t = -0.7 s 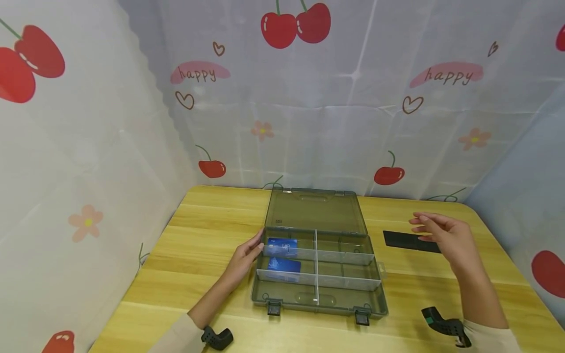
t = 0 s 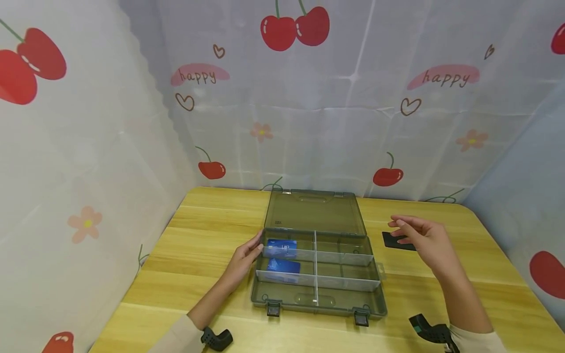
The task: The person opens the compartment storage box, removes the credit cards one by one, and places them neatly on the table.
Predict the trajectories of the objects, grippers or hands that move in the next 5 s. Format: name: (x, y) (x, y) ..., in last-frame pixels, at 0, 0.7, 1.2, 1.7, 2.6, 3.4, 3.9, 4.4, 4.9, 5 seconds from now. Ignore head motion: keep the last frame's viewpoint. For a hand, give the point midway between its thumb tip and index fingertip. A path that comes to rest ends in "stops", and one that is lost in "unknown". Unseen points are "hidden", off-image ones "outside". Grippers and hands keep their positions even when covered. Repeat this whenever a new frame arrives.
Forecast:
right hand: (398, 219) (378, 225) (364, 230) (345, 236) (322, 241) (310, 244) (305, 247) (302, 251) stops

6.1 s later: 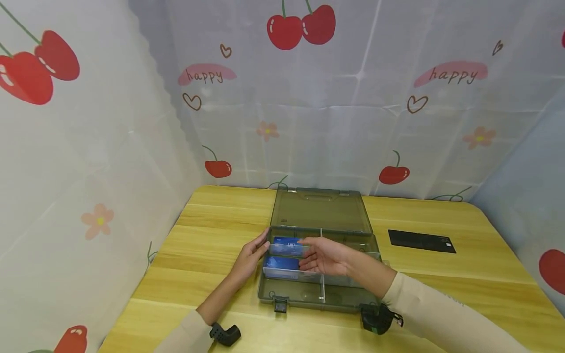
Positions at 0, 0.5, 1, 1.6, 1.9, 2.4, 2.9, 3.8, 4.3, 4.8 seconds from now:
right hand: (304, 249) (303, 248) (299, 252) (299, 252) (299, 254) (298, 251) (295, 254) (293, 254) (296, 251) (301, 250)

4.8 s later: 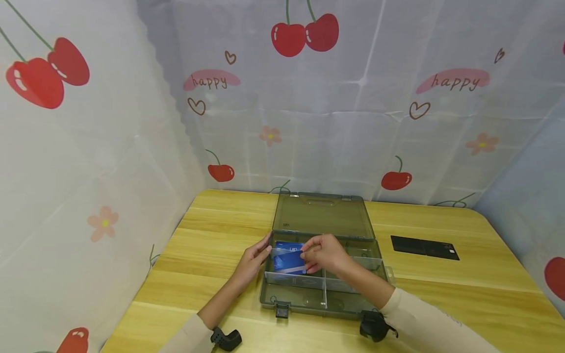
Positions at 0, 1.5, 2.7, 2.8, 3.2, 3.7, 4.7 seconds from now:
blue credit card: (290, 262) (300, 259) (317, 257) (319, 258) (325, 258) (333, 257) (353, 257)
right hand: (303, 255) (316, 250) (334, 248) (336, 248) (343, 249) (351, 247) (370, 247)

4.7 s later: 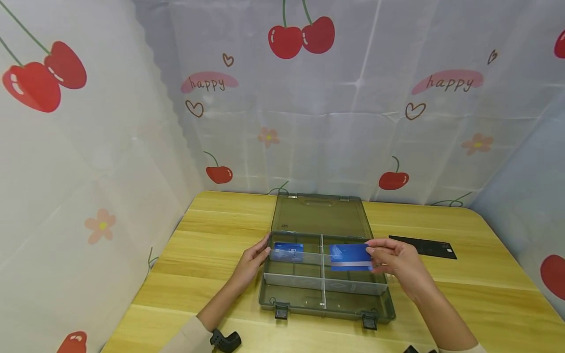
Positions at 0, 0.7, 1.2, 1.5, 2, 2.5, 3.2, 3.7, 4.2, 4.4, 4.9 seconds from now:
blue credit card: (351, 257) (366, 256) (376, 256) (383, 256) (395, 257) (408, 259) (417, 262) stops
right hand: (368, 247) (382, 247) (393, 248) (402, 248) (414, 249) (426, 252) (436, 258) stops

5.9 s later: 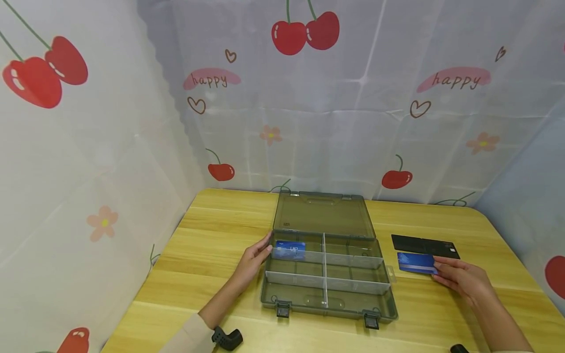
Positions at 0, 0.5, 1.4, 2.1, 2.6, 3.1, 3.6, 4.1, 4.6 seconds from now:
right hand: (435, 262) (435, 262) (441, 259) (441, 259) (442, 259) (438, 257) (438, 264) (426, 273) (427, 270)

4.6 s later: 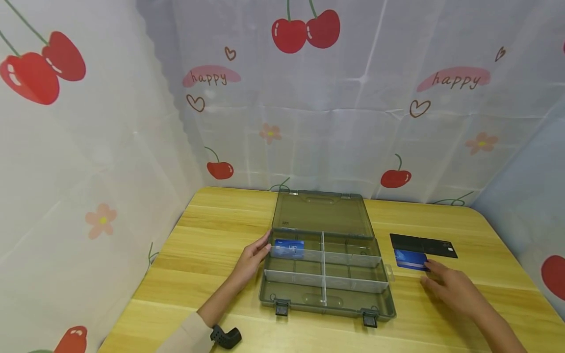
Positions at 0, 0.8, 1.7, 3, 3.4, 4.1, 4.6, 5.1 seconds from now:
right hand: (425, 269) (403, 238) (355, 233) (314, 230) (308, 228) (305, 233) stops

